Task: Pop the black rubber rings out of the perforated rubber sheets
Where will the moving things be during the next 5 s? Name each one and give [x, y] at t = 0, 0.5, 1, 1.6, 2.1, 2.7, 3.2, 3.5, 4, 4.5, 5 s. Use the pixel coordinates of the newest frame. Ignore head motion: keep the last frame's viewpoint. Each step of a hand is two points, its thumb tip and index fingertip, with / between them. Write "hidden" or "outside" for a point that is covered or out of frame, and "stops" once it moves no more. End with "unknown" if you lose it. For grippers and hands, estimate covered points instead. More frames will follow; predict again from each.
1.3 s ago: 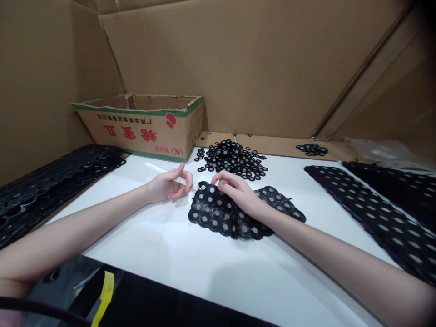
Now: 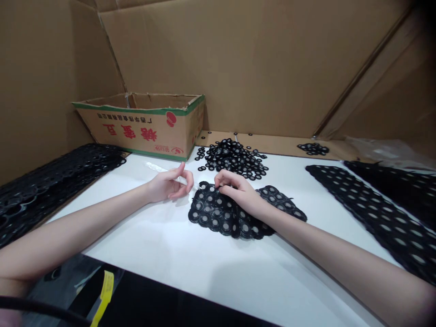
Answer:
white pen-shaped tool: [170, 175] [170, 174] [170, 174] [169, 182] [171, 185] [176, 189] [176, 188] [179, 189] [178, 186] [180, 189] [178, 186]
left hand: [187, 162]/[188, 190] [187, 161]/[188, 188] [186, 160]/[189, 188] [192, 171]/[197, 196] [199, 178]/[196, 200] [206, 187]/[193, 203] [203, 185]/[192, 201] [207, 190]/[192, 204] [205, 185]/[192, 200] [209, 189]/[192, 203] [206, 187]/[191, 201]
right hand: [220, 188]/[218, 189] [217, 177]/[218, 186] [218, 179]/[215, 182] [212, 186]/[223, 196] [212, 190]/[212, 198] [214, 193]/[213, 195] stops

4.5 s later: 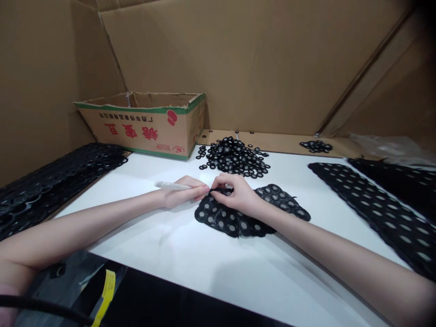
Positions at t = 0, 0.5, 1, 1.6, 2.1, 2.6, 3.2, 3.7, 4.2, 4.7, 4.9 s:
white pen-shaped tool: [181, 187] [179, 185] [181, 190] [173, 183] [174, 184] [176, 185] [176, 188] [171, 179] [175, 180] stops
left hand: [210, 187]/[193, 201] [207, 185]/[192, 199] [209, 188]/[194, 202] [201, 178]/[191, 197] [203, 183]/[191, 201] [206, 186]/[188, 199] [205, 186]/[190, 201] [198, 178]/[184, 196] [205, 183]/[185, 196] [207, 188]/[185, 200] [203, 183]/[186, 199]
right hand: [214, 193]/[213, 194] [214, 192]/[215, 194] [213, 192]/[215, 194] [206, 195]/[220, 196] [208, 194]/[220, 196] [209, 195]/[223, 195] [203, 200]/[222, 195] [204, 197]/[215, 198] [205, 198]/[214, 198] [205, 198]/[216, 199] [204, 197]/[219, 197]

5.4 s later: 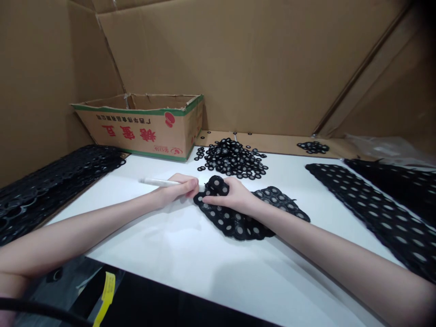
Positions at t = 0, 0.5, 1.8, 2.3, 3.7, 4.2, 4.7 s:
white pen-shaped tool: [171, 183] [171, 183] [170, 179] [168, 182] [151, 176] [141, 181] [132, 180]
left hand: [197, 180]/[187, 199] [199, 184]/[182, 200] [199, 183]/[178, 196] [198, 185]/[177, 198] [167, 171]/[166, 170] [141, 166]/[153, 167] [204, 190]/[213, 177]
right hand: [201, 199]/[216, 197] [204, 199]/[216, 198] [205, 198]/[215, 199] [205, 199]/[214, 200] [202, 198]/[217, 199] [212, 179]/[216, 194] [215, 176]/[216, 189]

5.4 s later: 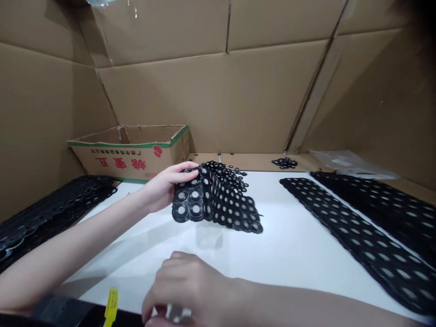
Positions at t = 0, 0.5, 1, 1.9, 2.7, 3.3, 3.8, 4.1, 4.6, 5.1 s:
black perforated rubber sheet: [217, 200] [189, 203] [230, 168] [296, 145] [291, 160] [305, 143] [313, 135] [293, 155] [240, 191] [218, 210]
left hand: [201, 174]/[202, 172] [149, 196]/[153, 185] [192, 216]/[201, 211] outside/[291, 262] [215, 235]/[226, 225] [301, 283]/[300, 256] outside outside/[330, 309] [192, 215]/[204, 208] [195, 209]/[201, 212]
right hand: outside/[152, 312] [209, 211]/[203, 207] [266, 120]/[232, 142] [375, 72]/[304, 96] [364, 86]/[303, 104] [404, 36]/[304, 80] [411, 31]/[309, 81] [383, 48]/[296, 83] [257, 139]/[232, 148] [219, 183]/[208, 184]

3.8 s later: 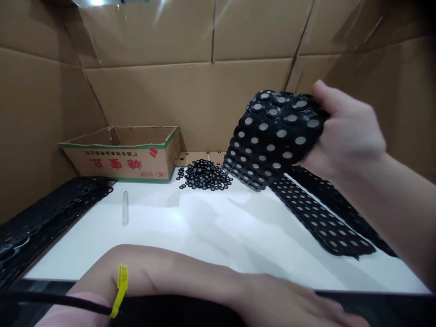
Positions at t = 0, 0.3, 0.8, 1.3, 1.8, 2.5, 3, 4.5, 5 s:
black perforated rubber sheet: [268, 142] [257, 155] [224, 182] [208, 198] [202, 194] [198, 185] [197, 190] [197, 202] [197, 202]
left hand: outside [289, 297]/[286, 260] [189, 200]/[198, 194] [191, 198]/[195, 201] [195, 165]/[190, 164] [194, 154]/[190, 154] [200, 173]/[200, 158] [204, 185]/[204, 187] [204, 186]/[203, 183]
right hand: [312, 84]/[263, 108] [300, 92]/[256, 108] [234, 144]/[217, 150] [208, 177]/[200, 179] [209, 183]/[204, 178] [207, 186]/[207, 181] [207, 173]/[204, 173] [205, 186]/[207, 189] [204, 186]/[206, 190]

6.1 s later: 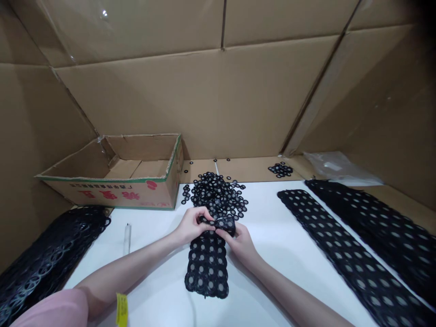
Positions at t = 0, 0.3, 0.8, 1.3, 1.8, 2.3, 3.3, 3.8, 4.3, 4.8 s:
left hand: [215, 229]/[211, 224] [216, 227]/[214, 223] [215, 229]/[213, 220] [215, 226]/[214, 219] [216, 225]/[216, 223] [216, 213]/[212, 215] [216, 217]/[214, 223] [215, 202]/[214, 206] [211, 180]/[211, 179] [200, 182]/[205, 180]

